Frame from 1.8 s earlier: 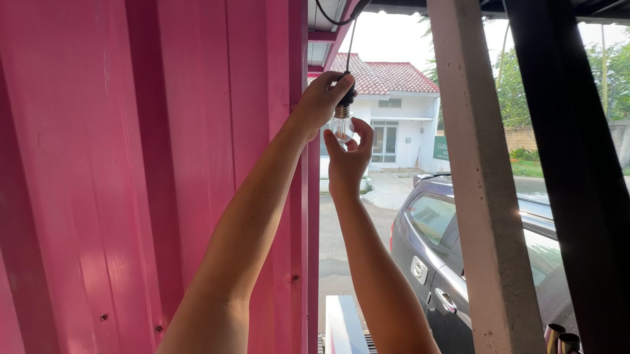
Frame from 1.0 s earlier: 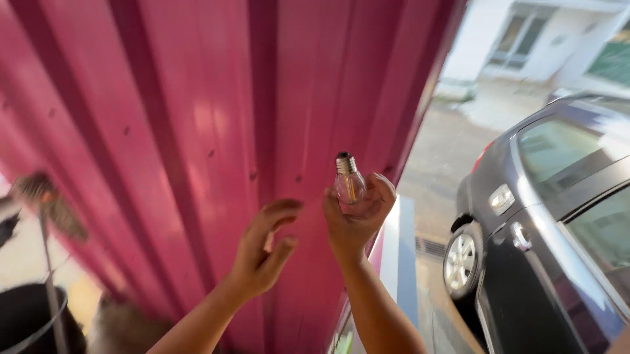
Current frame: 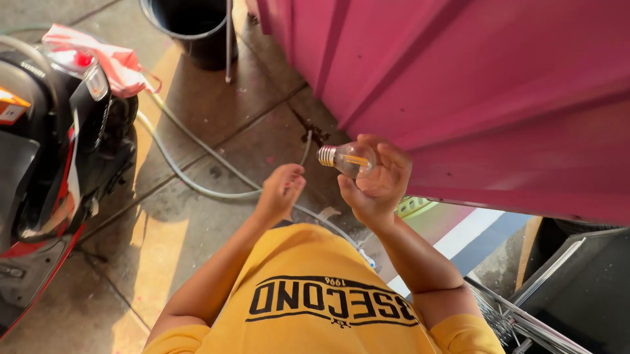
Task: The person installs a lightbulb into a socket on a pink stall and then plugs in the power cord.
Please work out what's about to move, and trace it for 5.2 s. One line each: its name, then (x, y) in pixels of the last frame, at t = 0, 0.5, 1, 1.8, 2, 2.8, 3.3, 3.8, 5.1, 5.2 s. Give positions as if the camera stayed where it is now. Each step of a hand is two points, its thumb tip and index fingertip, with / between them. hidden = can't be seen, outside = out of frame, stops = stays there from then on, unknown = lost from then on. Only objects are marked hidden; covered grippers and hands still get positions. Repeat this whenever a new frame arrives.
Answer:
small clear round light bulb: (348, 158) (264, 129) (265, 79) (220, 44) (220, 49) (201, 49) (229, 53) (252, 52) (227, 56) (228, 56)
left hand: (304, 184)/(302, 172) (238, 179)/(240, 176) (242, 117)/(243, 112) (205, 56)/(208, 48) (206, 62)/(216, 58) (191, 68)/(176, 51) (220, 72)/(212, 62) (241, 70)/(247, 68) (230, 77)/(227, 81) (231, 78)/(227, 82)
right hand: (342, 179)/(384, 149) (263, 148)/(280, 111) (270, 87)/(267, 53) (226, 66)/(214, 28) (227, 64)/(223, 34) (218, 60)/(198, 24) (243, 62)/(230, 27) (262, 57)/(253, 29) (239, 46)/(223, 39) (239, 47)/(222, 40)

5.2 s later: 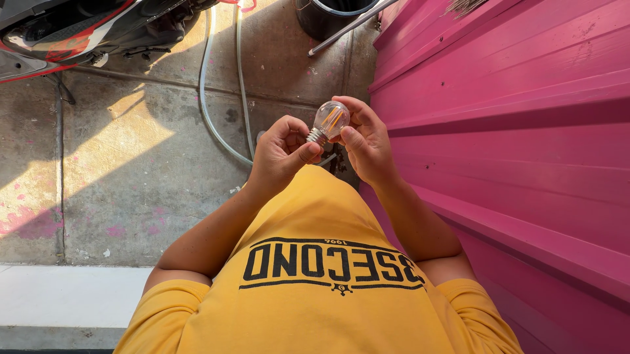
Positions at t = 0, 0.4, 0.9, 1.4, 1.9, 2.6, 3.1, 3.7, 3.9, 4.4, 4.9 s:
small clear round light bulb: (329, 122) (331, 124) (339, 127) (340, 120) (331, 105) (274, 36) (219, 22) outside outside outside outside
left hand: (314, 147)/(307, 138) (322, 150)/(308, 131) (326, 151)/(319, 140) (328, 146)/(324, 137) (316, 128)/(307, 104) (252, 53)/(250, 28) (191, 9)/(198, 19) outside outside outside outside
right hand: (346, 128)/(337, 100) (352, 130)/(344, 98) (360, 134)/(357, 90) (362, 127)/(354, 84) (352, 116)/(351, 82) (302, 18)/(288, 10) (236, 18)/(230, 16) outside outside outside outside

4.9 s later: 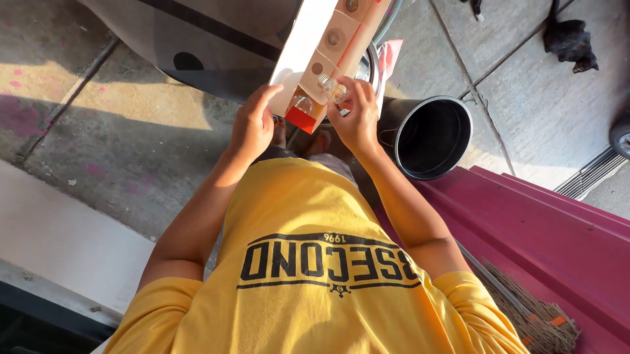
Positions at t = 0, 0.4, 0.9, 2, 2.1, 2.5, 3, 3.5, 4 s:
small clear round light bulb: (335, 89) (312, 76) hidden (321, 71) stops
left hand: (266, 107)/(277, 86) (266, 104)/(276, 83) (268, 106)/(276, 83) (268, 105)/(273, 81) (269, 106)/(273, 83) (282, 116)/(281, 88) (270, 105)/(275, 77) (267, 97)/(272, 72) (265, 99)/(269, 74)
right hand: (333, 102)/(340, 78) (316, 95)/(315, 66) (326, 90)/(334, 77) (332, 96)/(329, 89) (331, 103)/(327, 97) (316, 114)/(312, 109) (308, 133)/(297, 106) (308, 107)/(303, 85) (301, 127)/(300, 98)

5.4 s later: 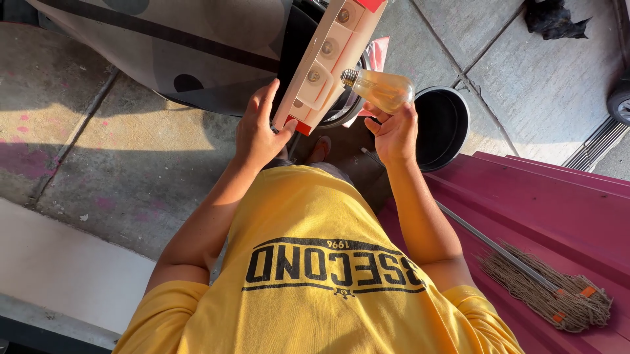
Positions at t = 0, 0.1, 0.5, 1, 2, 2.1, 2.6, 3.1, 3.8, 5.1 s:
large amber Edison bulb: (380, 88) (381, 88) (383, 90) (381, 103) (446, 240) (449, 242) (456, 259) (457, 277) (472, 296) (534, 325)
red and white cardboard bulb box: (327, 57) (327, 56) (326, 56) (329, 61) (311, 69) stops
left hand: (293, 122)/(275, 81) (294, 125)/(275, 83) (275, 118)/(275, 85) (305, 136)/(286, 91) (411, 227)/(414, 207) (413, 229)/(415, 210) (417, 240)/(423, 221) (423, 252)/(431, 235) (447, 264)/(459, 253) (508, 284)/(530, 286)
right hand: (407, 102)/(393, 88) (408, 103)/(391, 88) (408, 105)/(389, 92) (407, 121)/(388, 104) (462, 268)/(460, 223) (464, 273)/(467, 227) (458, 287)/(490, 257) (455, 302)/(490, 286) (460, 313)/(499, 315) (500, 337)/(533, 350)

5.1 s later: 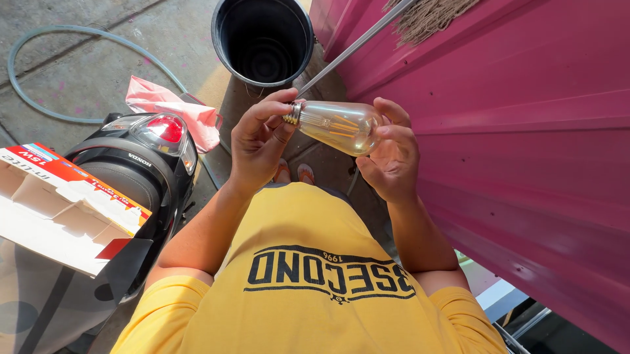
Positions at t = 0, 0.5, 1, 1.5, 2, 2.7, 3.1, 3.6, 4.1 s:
large amber Edison bulb: (337, 125) (326, 127) (356, 157) (432, 203) (472, 221) (465, 200) (456, 192) (493, 226) (500, 233)
left hand: (292, 127)/(289, 109) (284, 137)/(281, 120) (321, 172)/(318, 149) (396, 203)/(396, 174) (442, 213)/(440, 192) (437, 200)/(439, 183) (428, 186)/(429, 173) (483, 208)/(487, 198) (485, 205)/(494, 196)
right hand: (359, 159)/(380, 132) (350, 157)/(374, 135) (393, 179)/(404, 143) (464, 239)/(470, 191) (510, 253)/(500, 208) (494, 219)/(499, 185) (490, 211)/(489, 181) (512, 251)/(518, 227) (515, 270)/(531, 253)

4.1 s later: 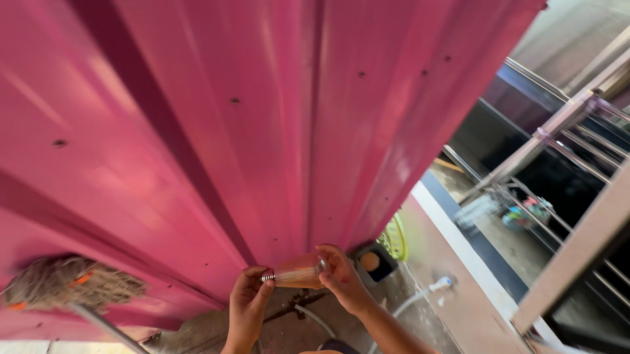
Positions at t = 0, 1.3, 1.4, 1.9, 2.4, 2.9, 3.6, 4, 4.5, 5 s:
large amber Edison bulb: (296, 272) (505, 266) (509, 266) (519, 238) (507, 178) (524, 150) (562, 100) (573, 70) (628, 1) outside
left hand: (271, 281)/(268, 269) (475, 260)/(468, 248) (480, 259)/(473, 247) (494, 228)/(488, 214) (485, 169)/(480, 159) (505, 148)/(499, 135) (545, 97)/(540, 84) (558, 63)/(555, 49) outside outside
right hand: (322, 273)/(319, 247) (546, 280)/(524, 253) (549, 282)/(527, 255) (540, 262)/(538, 234) (521, 197)/(522, 172) (540, 169)/(536, 141) (576, 121)/(572, 93) (583, 91)/(581, 64) (611, 34)/outside outside

